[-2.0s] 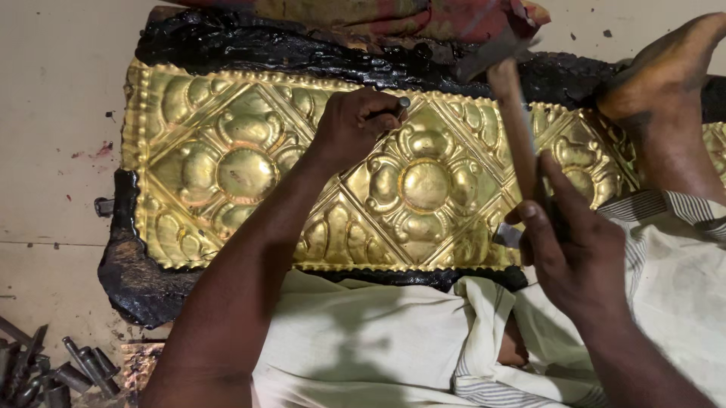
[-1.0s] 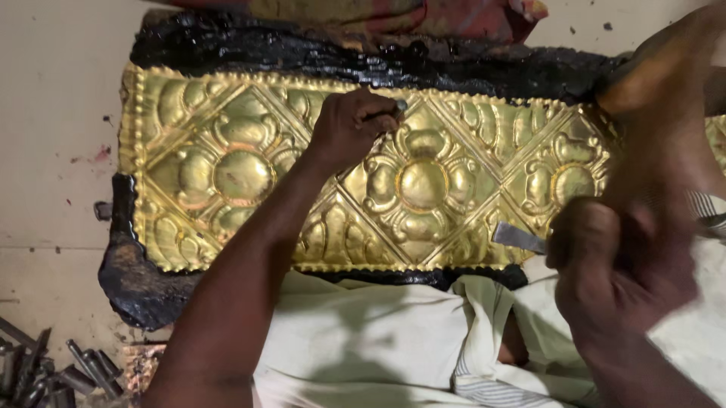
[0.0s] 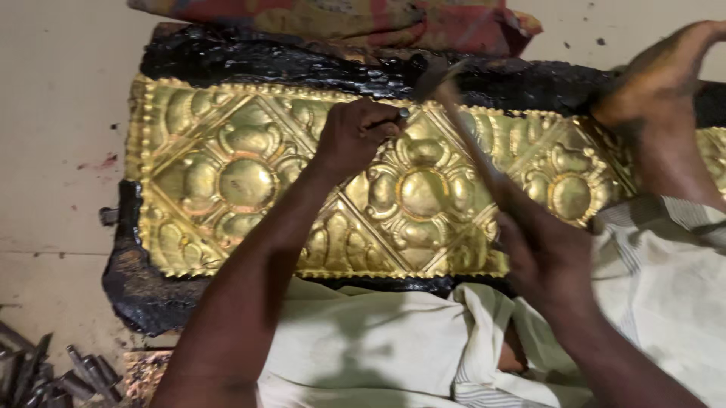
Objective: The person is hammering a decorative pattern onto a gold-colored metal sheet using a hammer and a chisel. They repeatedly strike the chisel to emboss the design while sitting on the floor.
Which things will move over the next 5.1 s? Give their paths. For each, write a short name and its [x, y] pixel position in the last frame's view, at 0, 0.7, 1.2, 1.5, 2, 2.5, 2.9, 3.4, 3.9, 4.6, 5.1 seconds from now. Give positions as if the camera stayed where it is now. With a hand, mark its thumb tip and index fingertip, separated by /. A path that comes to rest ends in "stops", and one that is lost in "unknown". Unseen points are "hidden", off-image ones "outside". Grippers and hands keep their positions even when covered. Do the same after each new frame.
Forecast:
wooden-handled cross-peen hammer: [470, 145] [468, 150] [536, 135] [471, 152] [541, 138] [699, 176] [543, 139] [700, 194] [498, 145] [670, 121] [478, 141]
right hand: [506, 221]/[511, 186] [508, 223]/[516, 186] [535, 221]/[548, 192] [493, 224]/[504, 183] [533, 209]/[557, 161] [660, 204]/[637, 207] [531, 227]/[556, 178] [607, 197]/[605, 195] [526, 206]/[545, 162] [563, 211]/[604, 168] [520, 210]/[531, 176]

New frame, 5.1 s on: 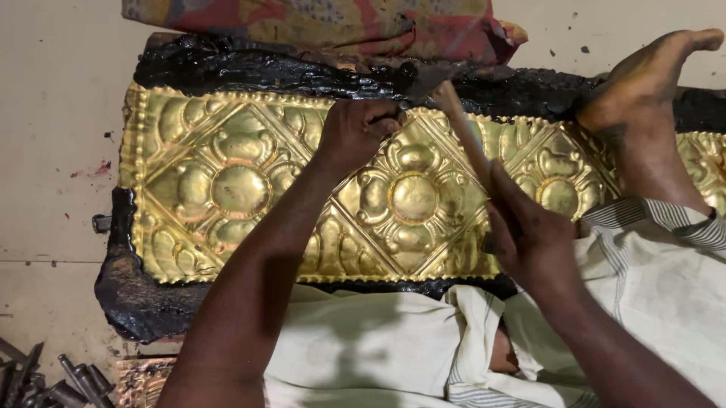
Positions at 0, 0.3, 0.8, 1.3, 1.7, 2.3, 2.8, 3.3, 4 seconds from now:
wooden-handled cross-peen hammer: [470, 142] [548, 131] [484, 138] [632, 115] [545, 140] [520, 134] [489, 144] [515, 139] [477, 146]
small steel chisel: [402, 111] [404, 107] [406, 109] [409, 104] [395, 86] [410, 108] [409, 113] [412, 110] [411, 105]
left hand: [403, 122]/[399, 110] [403, 123]/[402, 118] [405, 118]/[404, 107] [408, 119]/[404, 111] [399, 99]/[402, 94] [405, 123]/[405, 110] [406, 122]/[407, 111] stops
right hand: [512, 209]/[521, 175] [514, 213]/[541, 160] [517, 216]/[524, 186] [571, 202]/[607, 165] [525, 218]/[555, 174] [530, 206]/[553, 156] [511, 214]/[520, 179] [526, 214]/[534, 192] [511, 219]/[523, 176]

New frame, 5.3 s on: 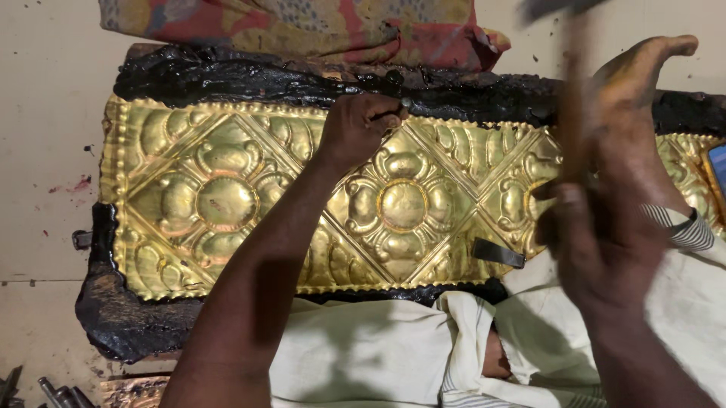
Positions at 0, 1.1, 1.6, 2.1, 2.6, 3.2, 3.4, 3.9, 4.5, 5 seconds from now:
wooden-handled cross-peen hammer: [575, 108] [463, 149] [483, 139] [537, 130] [567, 116] [671, 151] [485, 145] [592, 111] [583, 132] [474, 148]
right hand: [570, 197]/[603, 146] [502, 204]/[506, 188] [501, 210]/[512, 176] [511, 214]/[544, 170] [565, 202]/[595, 156] [565, 215]/[613, 181] [497, 206]/[509, 174] [562, 206]/[581, 183] [551, 190]/[569, 171] [493, 216]/[507, 177]

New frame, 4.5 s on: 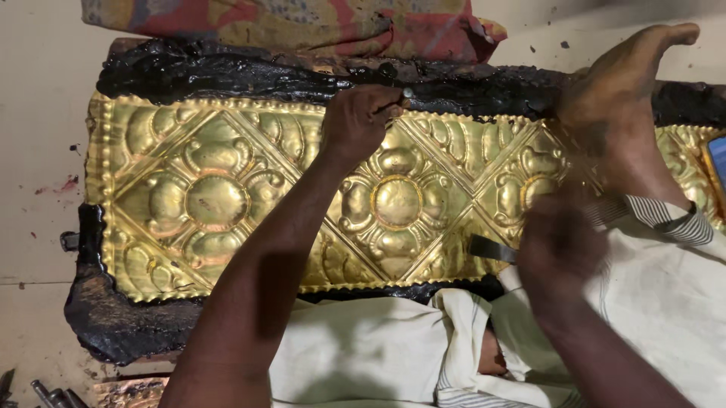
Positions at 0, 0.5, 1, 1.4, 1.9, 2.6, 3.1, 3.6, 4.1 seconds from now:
wooden-handled cross-peen hammer: [576, 125] [468, 142] [501, 144] [580, 119] [537, 151] [453, 271] [445, 262] [463, 280] [420, 295]
small steel chisel: [405, 96] [403, 96] [404, 88] [402, 96] [398, 86] [365, 253] [348, 247] [329, 240] [348, 258]
left hand: [402, 110]/[400, 97] [401, 108]/[400, 96] [398, 99]/[392, 85] [400, 108]/[399, 97] [392, 103]/[391, 93] [369, 254]/[370, 255] [391, 303]/[391, 297] [339, 239]/[337, 232] [349, 263]/[355, 256]
right hand: [545, 183]/[563, 164] [488, 210]/[501, 171] [497, 210]/[521, 173] [567, 214]/[595, 184] [521, 239]/[546, 204] [464, 315]/[464, 295] [452, 306]/[449, 286] [473, 344]/[472, 314] [457, 359]/[453, 310]

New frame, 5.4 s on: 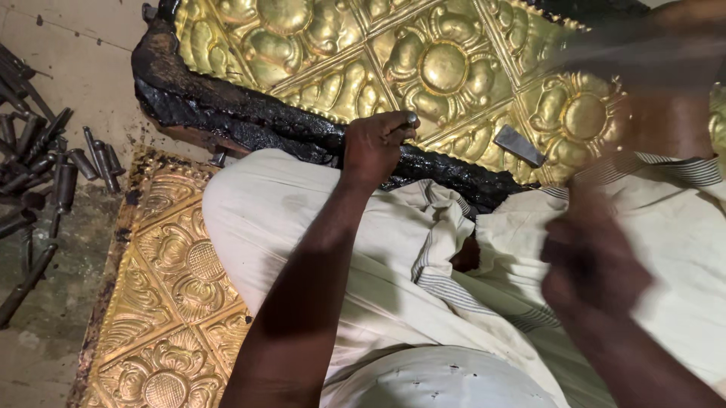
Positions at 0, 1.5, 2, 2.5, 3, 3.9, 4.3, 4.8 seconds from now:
wooden-handled cross-peen hammer: [596, 159] [568, 154] [487, 150] [500, 139] [507, 144] [610, 160] [595, 166] [470, 157]
right hand: [514, 225]/[518, 174] [512, 228]/[518, 185] [520, 225]/[541, 195] [533, 223]/[547, 175] [532, 244]/[544, 197] [559, 225]/[595, 194] [553, 231]/[584, 194] [515, 236]/[521, 197]

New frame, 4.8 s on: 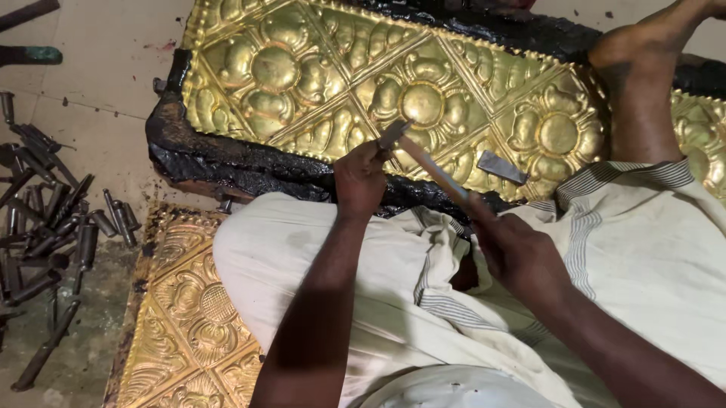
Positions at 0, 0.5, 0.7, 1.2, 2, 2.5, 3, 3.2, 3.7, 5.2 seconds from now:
wooden-handled cross-peen hammer: [439, 178] [454, 167] [445, 172] [483, 161] [485, 185] [492, 202] [456, 252] [429, 259] [433, 249] [75, 172]
small steel chisel: [387, 148] [387, 149] [381, 148] [388, 144] [383, 142] [352, 135] [392, 157] hidden hidden hidden
left hand: [385, 152]/[387, 141] [381, 149]/[385, 139] [381, 150]/[384, 141] [390, 146]/[393, 138] [385, 140]/[387, 136] [362, 131]/[366, 130] [393, 174]/[402, 150] [426, 216]/[453, 190] [450, 234]/[475, 219] [101, 173]/[98, 172]
right hand: [492, 246]/[487, 208] [491, 252]/[485, 205] [491, 244]/[481, 190] [499, 230]/[512, 180] [509, 251]/[515, 209] [505, 257]/[502, 230] [485, 279]/[463, 244] [576, 184]/[604, 131] [612, 54]/[638, 20] [233, 247]/[207, 185]

